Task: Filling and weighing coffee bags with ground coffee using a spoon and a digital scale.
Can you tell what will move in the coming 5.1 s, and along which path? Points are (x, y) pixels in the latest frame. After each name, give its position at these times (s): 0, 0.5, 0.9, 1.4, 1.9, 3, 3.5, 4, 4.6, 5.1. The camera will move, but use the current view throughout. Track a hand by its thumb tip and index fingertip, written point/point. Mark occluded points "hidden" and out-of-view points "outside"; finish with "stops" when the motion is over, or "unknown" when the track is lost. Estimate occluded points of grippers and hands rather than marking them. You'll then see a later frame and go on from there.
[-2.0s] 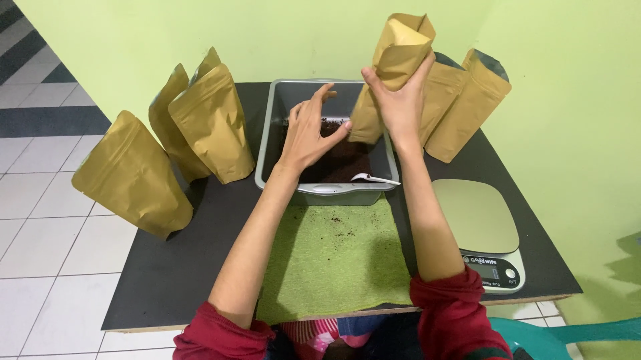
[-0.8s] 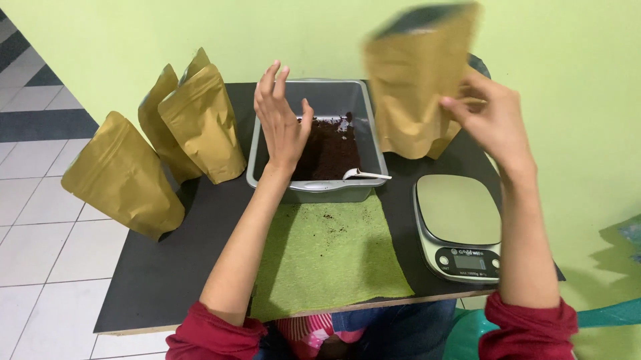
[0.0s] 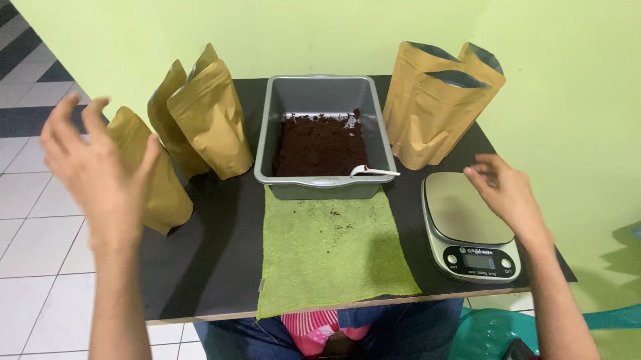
gold kraft stand-up pouch: (155, 182) (141, 179) (324, 212) (353, 231) (344, 229) (347, 239) (346, 246) (350, 248) (344, 244) (354, 251)
left hand: (152, 136)/(103, 103) (128, 156)/(116, 135) (315, 196)/(320, 168) (361, 209)/(371, 200) (358, 192)/(367, 202) (358, 213)/(364, 218) (364, 220)/(356, 226) (369, 213)/(346, 225) (362, 219)/(357, 216) (353, 208)/(349, 216)
right hand: (466, 172)/(475, 160) (458, 205)/(453, 209) (433, 212)/(426, 194) (372, 215)/(372, 189) (371, 211)/(373, 198) (374, 215)/(372, 218) (376, 216)/(376, 226) (381, 216)/(369, 215) (375, 221)/(366, 218) (373, 216)/(367, 222)

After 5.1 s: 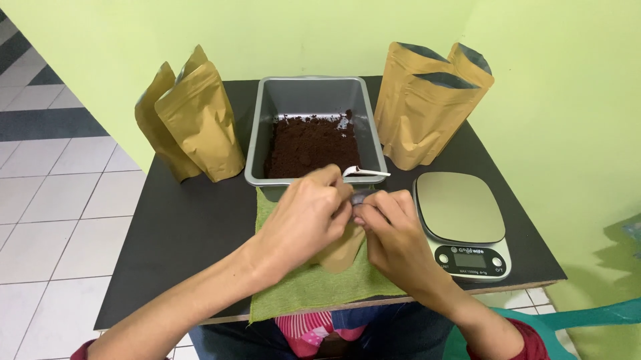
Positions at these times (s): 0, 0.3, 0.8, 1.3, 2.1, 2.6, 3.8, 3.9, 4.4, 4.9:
gold kraft stand-up pouch: (343, 248) (337, 233) (343, 260) (351, 265) (371, 268) (387, 259) (310, 138) (315, 110) (347, 62) (359, 79)
left hand: (342, 206)/(338, 214) (320, 182)/(327, 185) (314, 326)/(344, 194) (346, 331)/(356, 203) (369, 334)/(365, 204) (365, 311)/(363, 207) (380, 199)/(324, 157) (392, 178)/(330, 133) (324, 123)/(224, 37) (335, 135)/(309, 58)
right hand: (362, 213)/(356, 220) (371, 210)/(368, 223) (384, 251)/(374, 256) (401, 248)/(382, 256) (398, 359)/(407, 284) (398, 241)/(435, 272) (379, 175)/(364, 156) (385, 168)/(358, 178) (424, 65)/(413, 64) (382, 50)/(410, 22)

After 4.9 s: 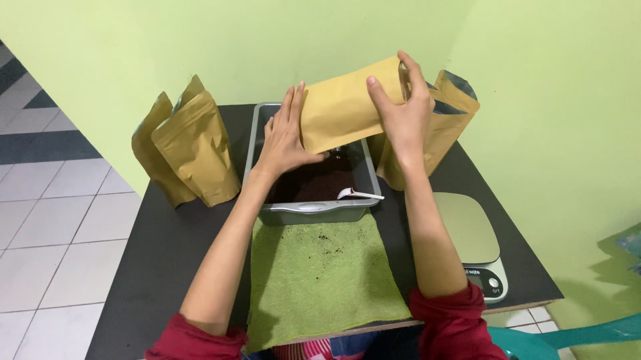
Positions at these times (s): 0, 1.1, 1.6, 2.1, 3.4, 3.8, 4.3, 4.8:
gold kraft stand-up pouch: (351, 105) (341, 96) (340, 93) (357, 104) (364, 102) (361, 104) (334, 122) (345, 132)
left hand: (329, 157)/(302, 85) (328, 146)/(304, 120) (325, 144)/(300, 100) (309, 126)/(298, 94) (319, 131)/(309, 104) (322, 135)/(311, 106) (340, 164)/(314, 99) (339, 129)/(355, 122)
right hand: (371, 79)/(397, 53) (339, 91)/(375, 44) (332, 122)/(381, 37) (335, 85)/(400, 48) (341, 81)/(414, 62) (343, 83)/(414, 66) (320, 174)/(337, 93) (381, 162)/(382, 146)

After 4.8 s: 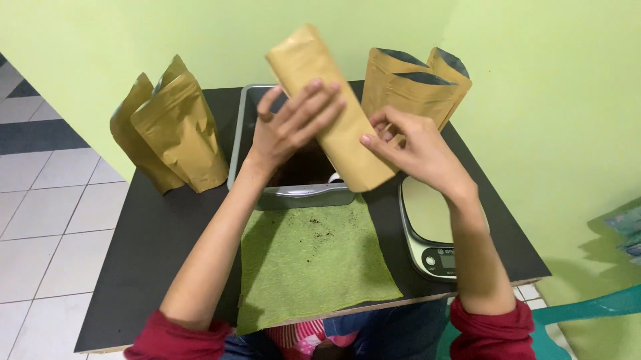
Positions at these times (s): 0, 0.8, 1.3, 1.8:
gold kraft stand-up pouch: (330, 110) (469, 105) stops
left hand: (325, 108)/(342, 100) (169, 101)/(149, 84) (149, 109)/(159, 111) (133, 142)/(146, 107)
right hand: (368, 142)/(369, 125) (462, 142)/(460, 136) (479, 153)/(489, 152) (455, 175)/(454, 174)

